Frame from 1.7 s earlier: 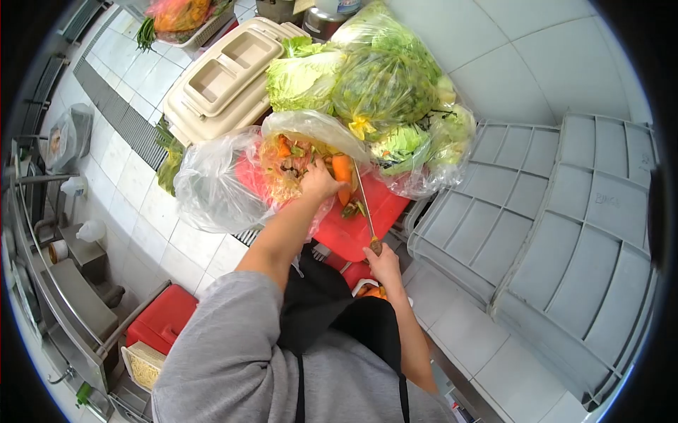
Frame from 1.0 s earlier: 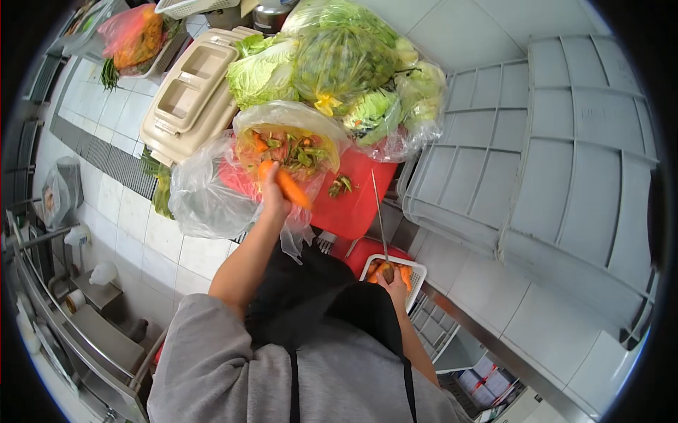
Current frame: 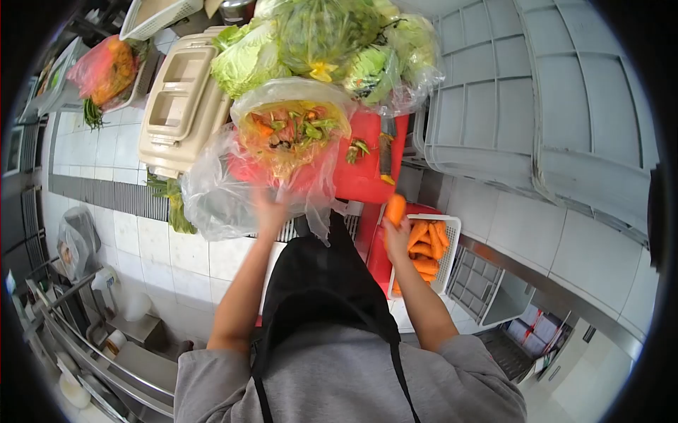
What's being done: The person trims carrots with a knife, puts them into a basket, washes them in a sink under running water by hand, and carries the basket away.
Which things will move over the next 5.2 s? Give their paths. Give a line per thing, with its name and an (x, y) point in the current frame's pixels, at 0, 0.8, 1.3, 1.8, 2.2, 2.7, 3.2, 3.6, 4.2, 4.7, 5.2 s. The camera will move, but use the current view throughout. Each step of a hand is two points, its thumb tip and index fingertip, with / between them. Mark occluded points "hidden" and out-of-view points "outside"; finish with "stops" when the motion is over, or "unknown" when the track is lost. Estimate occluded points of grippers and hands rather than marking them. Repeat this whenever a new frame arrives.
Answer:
clear plastic bag of vegetable scraps: (281, 141) (277, 140) (262, 154) (264, 175) (255, 190) (174, 178) (242, 238) (135, 209) (22, 207) hidden hidden
small pile of carrot tops: (357, 150) (318, 126) hidden hidden hidden hidden hidden hidden hidden hidden hidden
left hand: (289, 193)/(266, 175) (255, 146)/(234, 148) (262, 158)/(230, 157) (244, 168)/(256, 161) (268, 198)/(255, 188) (147, 339)/(134, 324) (93, 357)/(90, 351) (64, 338)/(62, 335) (21, 228)/(26, 218) unknown
right hand: (386, 220)/(396, 213) (322, 125)/(337, 108) (273, 204)/(266, 190) (326, 152)/(322, 146) (280, 186)/(272, 184) (158, 188)/(169, 182) (232, 246)/(246, 234) (120, 208)/(129, 199) (17, 221)/(20, 213) unknown

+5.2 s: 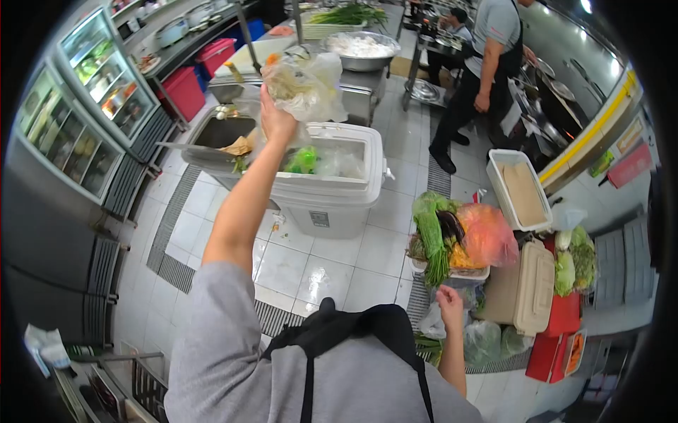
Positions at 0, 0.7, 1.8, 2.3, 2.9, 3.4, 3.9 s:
white plastic basket of carrots: (574, 353) (574, 353) (574, 353) (574, 353) (574, 353) (579, 370) hidden
left hand: (299, 103)/(270, 82) (473, 204)/(487, 189) (553, 373)/(557, 369) (582, 349)/(583, 343) (583, 334)/(580, 330) (592, 354)/(591, 353) unknown
right hand: (438, 293)/(440, 287) (367, 420)/(361, 420) outside outside (572, 372)/(569, 373) (571, 392)/(567, 393) unknown

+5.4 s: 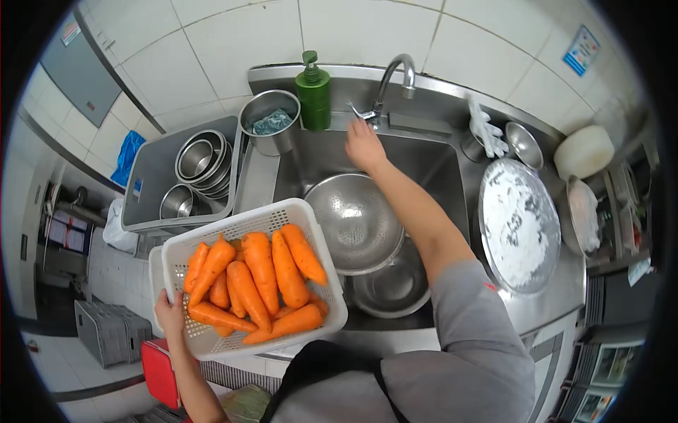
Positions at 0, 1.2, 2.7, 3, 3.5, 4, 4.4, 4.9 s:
white plastic basket of carrots: (252, 279) (311, 253) (362, 217) stops
left hand: (179, 292)/(175, 293) (247, 252)/(239, 250) (391, 161)/(392, 169) (385, 161)/(380, 166) (369, 195)/(370, 193) (352, 202)/(350, 202) (349, 209)/(347, 208) (354, 194)/(357, 194)
right hand: (352, 139)/(353, 121) (375, 228)/(375, 227) (392, 176)/(372, 175) (379, 161)/(367, 168) (355, 209)/(354, 205) (367, 215)/(364, 212) (354, 215)/(353, 216) (360, 156)/(357, 157)

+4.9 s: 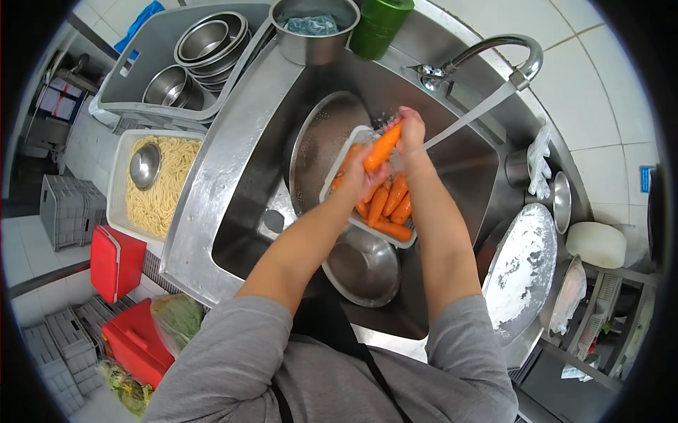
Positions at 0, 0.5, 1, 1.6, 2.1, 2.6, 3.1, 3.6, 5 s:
orange carrot: (382, 147) (368, 168) hidden hidden hidden hidden hidden hidden hidden
orange carrot: hidden hidden hidden (390, 163) (374, 195) hidden hidden hidden hidden
orange carrot: (391, 228) (391, 228) (391, 228) (391, 228) (391, 228) (391, 228) (383, 230) (370, 147) hidden
left hand: (374, 150)/(376, 151) (358, 165)/(354, 152) (354, 182)/(350, 168) (409, 146)/(399, 133) (407, 165)/(401, 161) (398, 146)/(397, 153) (403, 167)/(404, 166) (398, 159)/(386, 149) (343, 166)/(333, 155)
right hand: (401, 111)/(397, 110) (350, 198)/(361, 189) (360, 179)/(370, 161) (368, 180)/(370, 177) (368, 210)/(376, 208) (393, 147)/(385, 151) (396, 244)/(399, 226) (376, 157)/(376, 156) (404, 217)/(416, 215)

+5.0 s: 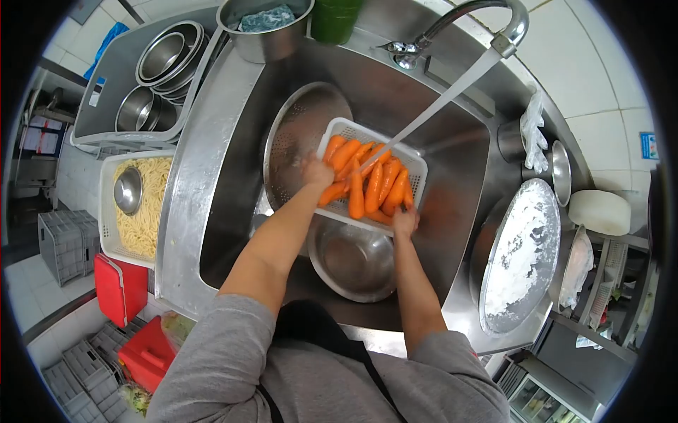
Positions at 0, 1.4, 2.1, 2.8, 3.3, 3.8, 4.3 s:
white plastic basket of carrots: (367, 177) (293, 179) (223, 239) (235, 249) (273, 346) (376, 421) outside
chrome faucet lever: (394, 48) (394, 48) (394, 48) (407, 54) stops
left hand: (323, 161)/(312, 151) (186, 219)/(181, 201) (132, 255)/(128, 255) (133, 244)/(134, 233) (171, 291)/(176, 278) (348, 418)/(355, 411) outside
right hand: (395, 205)/(408, 200) (435, 154)/(426, 159) (384, 61)/(385, 52) (353, 263)/(336, 248) (352, 383)/(348, 367) outside outside

